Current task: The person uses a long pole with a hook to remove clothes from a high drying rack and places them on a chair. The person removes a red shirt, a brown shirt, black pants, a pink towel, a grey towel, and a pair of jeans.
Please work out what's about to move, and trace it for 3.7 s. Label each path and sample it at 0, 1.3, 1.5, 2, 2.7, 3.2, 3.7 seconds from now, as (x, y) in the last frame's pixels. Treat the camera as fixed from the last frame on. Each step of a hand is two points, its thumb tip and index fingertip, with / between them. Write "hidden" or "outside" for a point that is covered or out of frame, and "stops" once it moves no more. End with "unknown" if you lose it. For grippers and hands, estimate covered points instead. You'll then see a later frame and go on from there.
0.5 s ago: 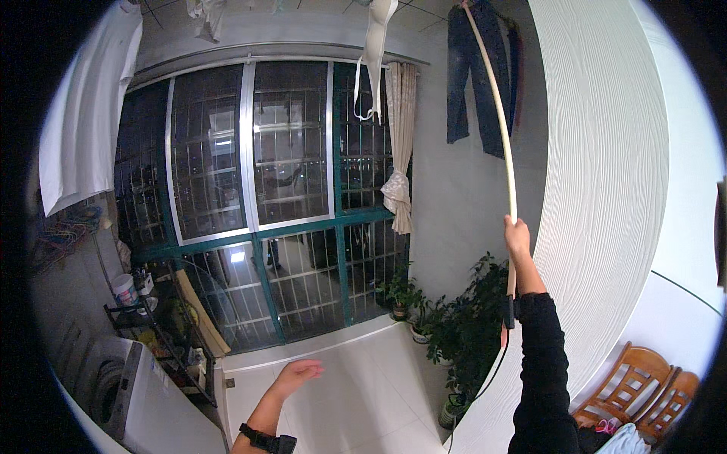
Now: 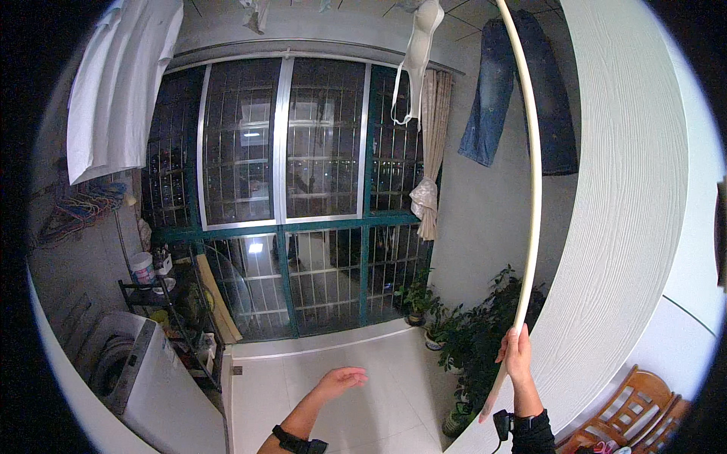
long cream pole with hook: (536, 199) (451, 208) (429, 237) (409, 295) (558, 405) hidden hidden
pink hanger with grey underwear and white bra: (421, 40) (388, 55) (376, 87) (314, 218) (596, 376) hidden hidden
left hand: (358, 378)/(365, 373) (314, 379)/(321, 375) (292, 349)/(294, 339) (268, 322)/(252, 303) (551, 327)/(535, 301) unknown
right hand: (514, 326)/(510, 333) (452, 345)/(458, 343) (426, 380)/(431, 384) outside unknown

